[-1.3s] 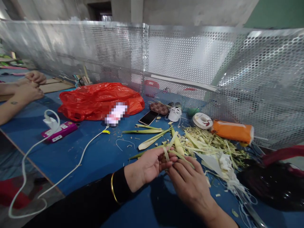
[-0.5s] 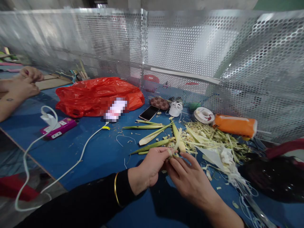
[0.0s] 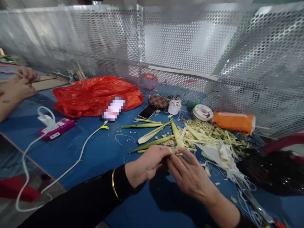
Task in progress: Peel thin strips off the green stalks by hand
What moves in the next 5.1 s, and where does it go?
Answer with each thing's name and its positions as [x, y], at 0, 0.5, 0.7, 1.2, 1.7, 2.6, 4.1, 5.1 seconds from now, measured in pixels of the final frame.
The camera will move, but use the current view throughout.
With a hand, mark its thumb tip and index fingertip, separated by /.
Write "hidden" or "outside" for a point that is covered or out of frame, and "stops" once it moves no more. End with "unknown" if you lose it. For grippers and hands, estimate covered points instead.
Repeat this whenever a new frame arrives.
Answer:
pale green leaf strips: [173, 152] [173, 153] [173, 153] [172, 154] [175, 152] [167, 147] [172, 150] [170, 151]
left hand: [178, 153]/[176, 156] [179, 155]/[177, 158] [180, 155]/[178, 158] [179, 152]/[180, 156] [181, 151]/[182, 155] [170, 141]/[172, 143] [179, 148]/[179, 152] [176, 151]/[175, 154]
right hand: [174, 167]/[165, 161] [171, 168]/[163, 162] [173, 166]/[165, 161] [178, 163]/[171, 163] [182, 155]/[177, 155] [173, 158]/[167, 159] [181, 155]/[176, 155] [172, 160]/[173, 162]

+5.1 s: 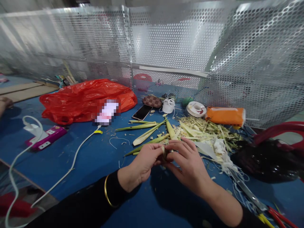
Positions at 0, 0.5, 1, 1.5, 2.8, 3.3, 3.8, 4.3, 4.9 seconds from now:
pale green leaf strips: [164, 151] [168, 150] [166, 150] [165, 151] [170, 151] [173, 149] [170, 149] [173, 150] [170, 147]
left hand: [170, 151]/[169, 154] [173, 148]/[171, 154] [168, 149]/[171, 150] [167, 149]/[170, 149] [172, 149]/[170, 151] [175, 151]/[174, 149] [171, 144]/[165, 143] [173, 150]/[172, 148] [169, 146]/[166, 145]
right hand: [166, 159]/[168, 162] [175, 151]/[176, 156] [177, 157]/[167, 157] [176, 157]/[166, 154] [173, 153]/[175, 156] [173, 149]/[175, 154] [183, 150]/[174, 151] [180, 146]/[179, 150] [177, 151]/[182, 161]

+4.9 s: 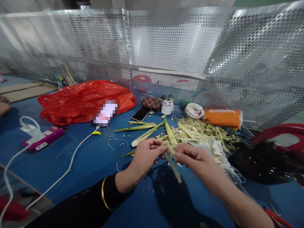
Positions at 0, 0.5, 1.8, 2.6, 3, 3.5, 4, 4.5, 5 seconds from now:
pale green leaf strips: [169, 149] [172, 155] [180, 167] [179, 179] [173, 160] [172, 156] [164, 144] [164, 147] [168, 150]
left hand: [168, 148]/[164, 147] [170, 158]/[172, 156] [182, 167]/[181, 175] [188, 184]/[177, 186] [179, 159]/[172, 165] [175, 157]/[169, 162] [163, 139]/[164, 146] [167, 142]/[166, 151] [172, 148]/[169, 154]
right hand: [175, 153]/[180, 163] [174, 152]/[178, 158] [186, 139]/[188, 148] [176, 148]/[177, 153] [177, 147]/[176, 151] [179, 146]/[180, 152] [161, 164]/[158, 160] [160, 164]/[161, 174] [161, 161]/[159, 164]

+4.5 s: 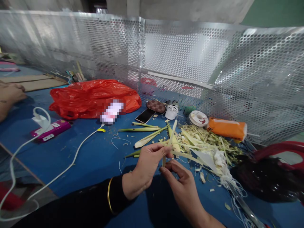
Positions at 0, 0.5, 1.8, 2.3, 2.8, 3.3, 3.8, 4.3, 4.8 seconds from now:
pale green leaf strips: [169, 151] [173, 154] [174, 152] [170, 148] [175, 157] [174, 163] [176, 168] [177, 174] [176, 170]
left hand: [172, 147]/[171, 155] [177, 153]/[173, 159] [175, 152]/[175, 152] [171, 148]/[170, 149] [178, 154]/[176, 162] [179, 164]/[177, 165] [181, 169]/[174, 179] [181, 179]/[171, 188] [180, 177]/[175, 184]
right hand: [163, 168]/[163, 178] [164, 164]/[162, 167] [185, 151]/[184, 155] [180, 155]/[181, 164] [180, 151]/[181, 160] [178, 154]/[182, 166] [174, 159]/[174, 164] stops

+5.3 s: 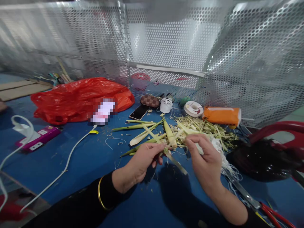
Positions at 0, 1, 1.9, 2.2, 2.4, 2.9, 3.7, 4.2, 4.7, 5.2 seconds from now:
pale green leaf strips: [165, 149] [168, 151] [172, 156] [171, 157] [171, 156] [173, 164] [166, 144] stops
left hand: [168, 144]/[171, 152] [170, 146]/[173, 156] [175, 156]/[173, 159] [173, 157]/[171, 163] [175, 160]/[173, 166] [176, 164]/[174, 174] [169, 145]/[170, 147] [171, 148]/[174, 146] [169, 148]/[173, 148] [168, 147]/[169, 149]
right hand: [188, 141]/[186, 145] [173, 144]/[172, 153] [173, 146]/[175, 155] [172, 148]/[176, 157] [173, 149]/[177, 158] [168, 154]/[170, 161] [181, 148]/[178, 149] [167, 154]/[165, 160] [167, 157]/[168, 166] [165, 158]/[166, 168]

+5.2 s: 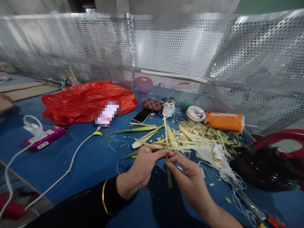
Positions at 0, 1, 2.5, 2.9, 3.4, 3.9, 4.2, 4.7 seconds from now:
pale green leaf strips: [168, 149] [168, 151] [174, 166] [176, 167] [168, 150] [171, 153] [171, 155] [170, 157]
left hand: [171, 151]/[172, 153] [169, 149]/[168, 150] [176, 170]/[173, 180] [181, 165]/[175, 176] [170, 145]/[169, 151] [173, 151]/[173, 154] [173, 153]/[173, 157] [172, 150]/[173, 160]
right hand: [168, 162]/[169, 172] [174, 153]/[173, 158] [171, 157]/[172, 164] [180, 151]/[178, 153] [174, 154]/[173, 161] [176, 154]/[172, 158] [176, 154]/[173, 160] [203, 135]/[197, 134]

